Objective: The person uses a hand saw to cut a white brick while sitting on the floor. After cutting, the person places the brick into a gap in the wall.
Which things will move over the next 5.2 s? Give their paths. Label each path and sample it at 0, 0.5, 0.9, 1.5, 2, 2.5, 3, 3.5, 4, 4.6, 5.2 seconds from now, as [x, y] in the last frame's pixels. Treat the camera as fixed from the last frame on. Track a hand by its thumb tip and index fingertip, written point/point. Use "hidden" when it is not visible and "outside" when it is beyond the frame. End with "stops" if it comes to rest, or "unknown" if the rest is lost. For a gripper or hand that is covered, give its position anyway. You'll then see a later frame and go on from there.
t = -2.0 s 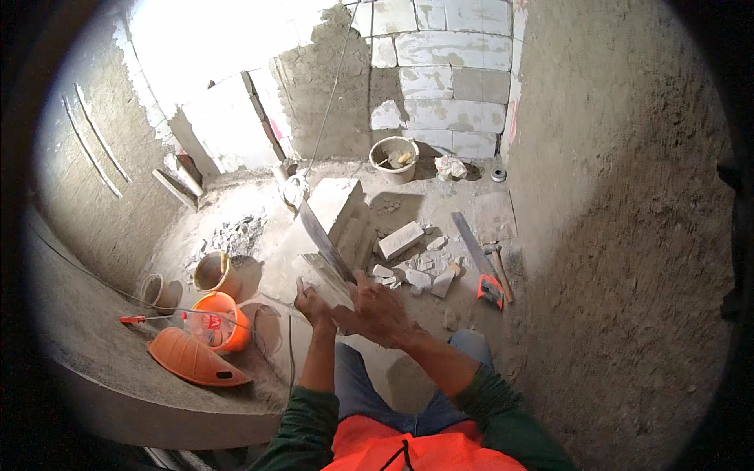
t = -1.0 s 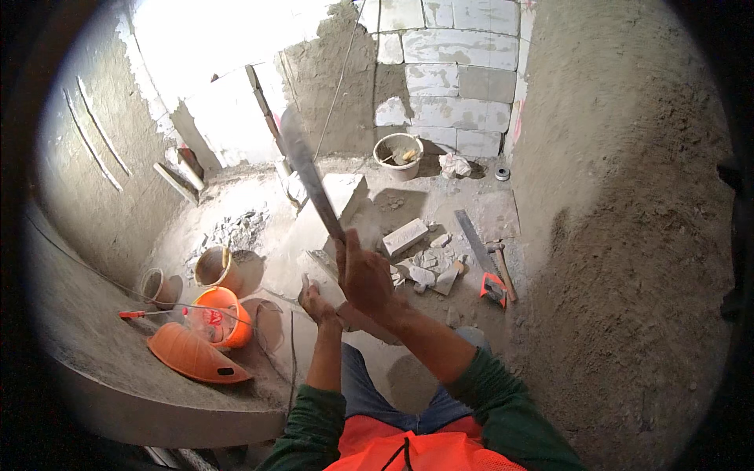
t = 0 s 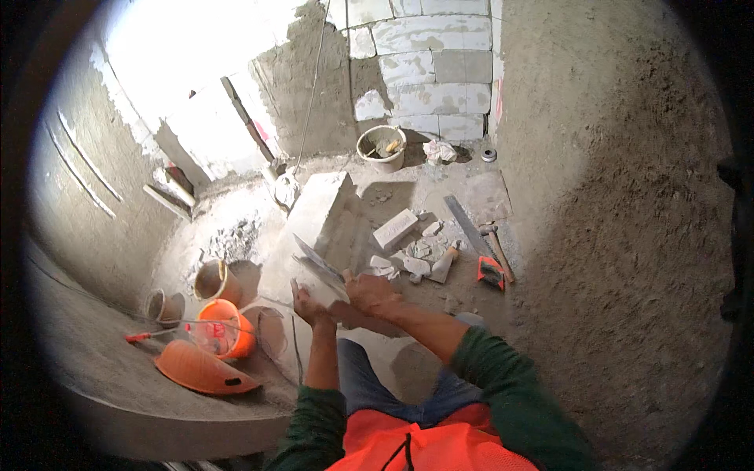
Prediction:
machete with a dark handle: [323, 264] [307, 248] [308, 249] [290, 182] [307, 223] [326, 277] [324, 274] [375, 273] [396, 299] [418, 295] [382, 303]
large white brick slab: [339, 301] [342, 302] [340, 305] [334, 303] [330, 297] [333, 302] [332, 301] [340, 308] [337, 298] [353, 306] [358, 308]
left hand: [302, 287]/[293, 278] [304, 290]/[297, 278] [303, 289]/[297, 277] [303, 291]/[297, 278] [299, 290]/[294, 279] [301, 289]/[295, 280] [301, 289]/[294, 278] [313, 295]/[286, 283] [298, 270]/[284, 257] [341, 293]/[316, 267] [311, 252]/[311, 245]
right hand: [341, 293]/[351, 272] [326, 268]/[328, 257] [326, 267]/[328, 257] [320, 269]/[335, 247] [326, 297]/[346, 269] [339, 304]/[348, 281] [334, 311]/[355, 288] [393, 316]/[401, 311] [397, 333]/[405, 332] [419, 330]/[430, 317] [404, 342]/[412, 335]

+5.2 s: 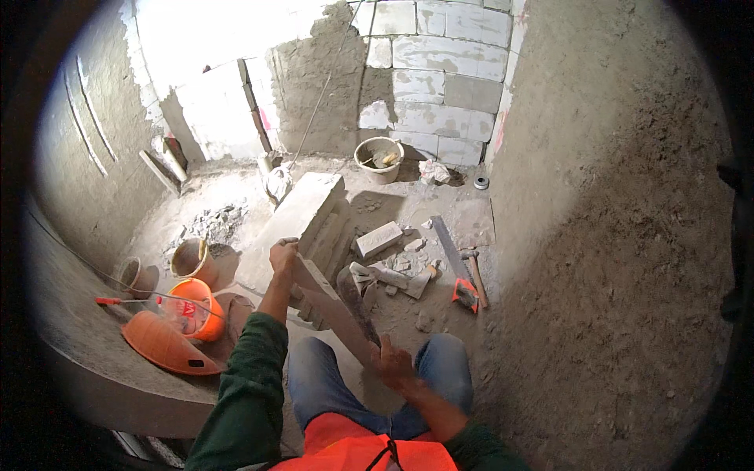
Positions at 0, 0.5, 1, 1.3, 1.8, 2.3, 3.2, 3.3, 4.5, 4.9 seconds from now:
machete with a dark handle: [357, 306] [337, 301] [341, 304] [336, 302] [339, 305] [333, 294] [331, 293] [328, 286] [338, 291] [344, 311]
large white brick slab: [331, 309] [323, 304] [328, 308] [328, 307] [327, 307] [322, 301] [320, 301] [318, 300] [328, 306] [330, 309]
right hand: [373, 348]/[382, 342] [355, 337]/[361, 328] [363, 341]/[369, 333] [362, 337]/[367, 333] [366, 346]/[369, 337] [361, 333]/[363, 329] [355, 335]/[359, 327] [355, 332]/[356, 323] [362, 328]/[366, 318] [368, 348]/[369, 342]

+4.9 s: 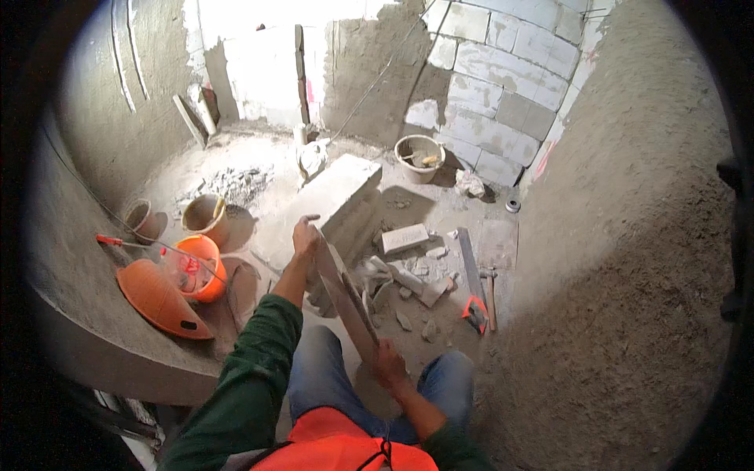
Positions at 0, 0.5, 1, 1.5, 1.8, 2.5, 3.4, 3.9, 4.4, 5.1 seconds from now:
machete with a dark handle: [359, 306] [357, 300] [356, 300] [369, 314] [359, 303] [382, 290] [349, 280] [349, 271] [349, 265] [382, 279]
large white brick slab: [344, 300] [343, 298] [342, 297] [341, 298] [339, 296] [340, 296] [331, 289] [329, 286] [330, 285] [339, 297]
right hand: [376, 349]/[378, 343] [374, 334]/[377, 329] [375, 339]/[378, 332] [377, 333]/[379, 334] [372, 335]/[375, 334] [379, 329]/[380, 324] [365, 315]/[366, 319] [363, 308]/[365, 303] [363, 300]/[366, 290] [386, 320]/[391, 320]

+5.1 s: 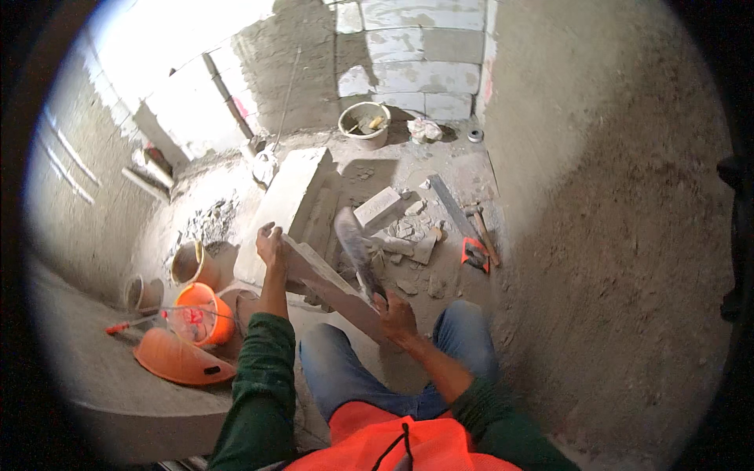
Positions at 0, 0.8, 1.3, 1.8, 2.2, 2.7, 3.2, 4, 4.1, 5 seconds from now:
machete with a dark handle: [359, 257] [424, 267] [418, 278] [406, 269] [371, 260] [367, 263] [367, 272] [368, 255] [368, 267] [370, 272]
large white brick slab: [331, 288] [360, 268] [373, 258] [353, 267] [355, 267] [361, 268] [359, 264] stops
left hand: [277, 231]/[272, 224] [354, 193]/[344, 187] [380, 256]/[354, 236] [349, 267]/[339, 252] [350, 269]/[347, 259] [342, 218]/[332, 205] [346, 217]/[340, 200] stops
right hand: [377, 295]/[384, 294] [425, 308]/[436, 309] [424, 317]/[431, 320] [405, 312]/[409, 310] [377, 299]/[383, 298] [372, 301]/[383, 289] [371, 313]/[382, 313] [368, 299]/[380, 293] [372, 307]/[382, 304] [373, 312]/[387, 305]

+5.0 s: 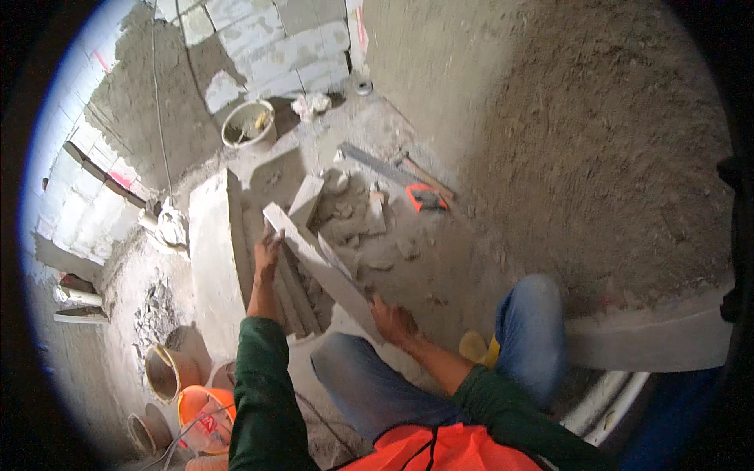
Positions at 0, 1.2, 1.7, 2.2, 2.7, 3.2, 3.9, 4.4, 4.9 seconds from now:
machete with a dark handle: [344, 271] [352, 279] [361, 265] [353, 263] [379, 273] [379, 280] [335, 261] [337, 259] [339, 193]
left hand: [283, 230]/[267, 219] [284, 231]/[272, 219] [282, 230]/[268, 221] [281, 230]/[269, 218] [281, 227]/[261, 202] [299, 221]/[273, 192] [279, 238]/[264, 210] stops
right hand: [372, 308]/[380, 293] [375, 308]/[385, 307] [383, 308]/[393, 307] [384, 302]/[394, 305] [401, 313]/[408, 308] [398, 317]/[406, 307] [355, 294]/[359, 282] [357, 291]/[360, 280] [355, 264]/[360, 252]

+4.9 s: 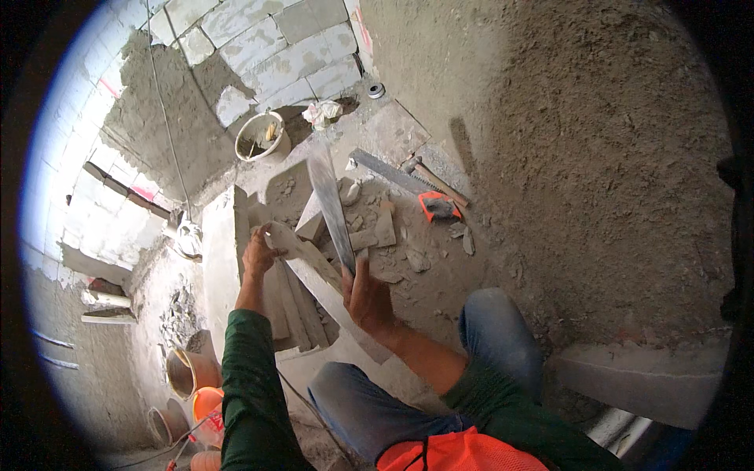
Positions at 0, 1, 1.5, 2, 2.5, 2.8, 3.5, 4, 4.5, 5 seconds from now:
machete with a dark handle: [332, 212] [329, 269] [319, 251] [316, 224] [333, 207] [333, 255] [337, 259] [350, 291] [353, 283] [356, 277]
right hand: [349, 285]/[355, 272] [342, 287]/[349, 269] [344, 280]/[349, 266] [343, 273]/[350, 256] [354, 283]/[365, 265] [360, 301]/[366, 280] [362, 307]/[369, 293] [372, 324]/[378, 307] [379, 320]/[386, 308] [391, 332]/[397, 318]

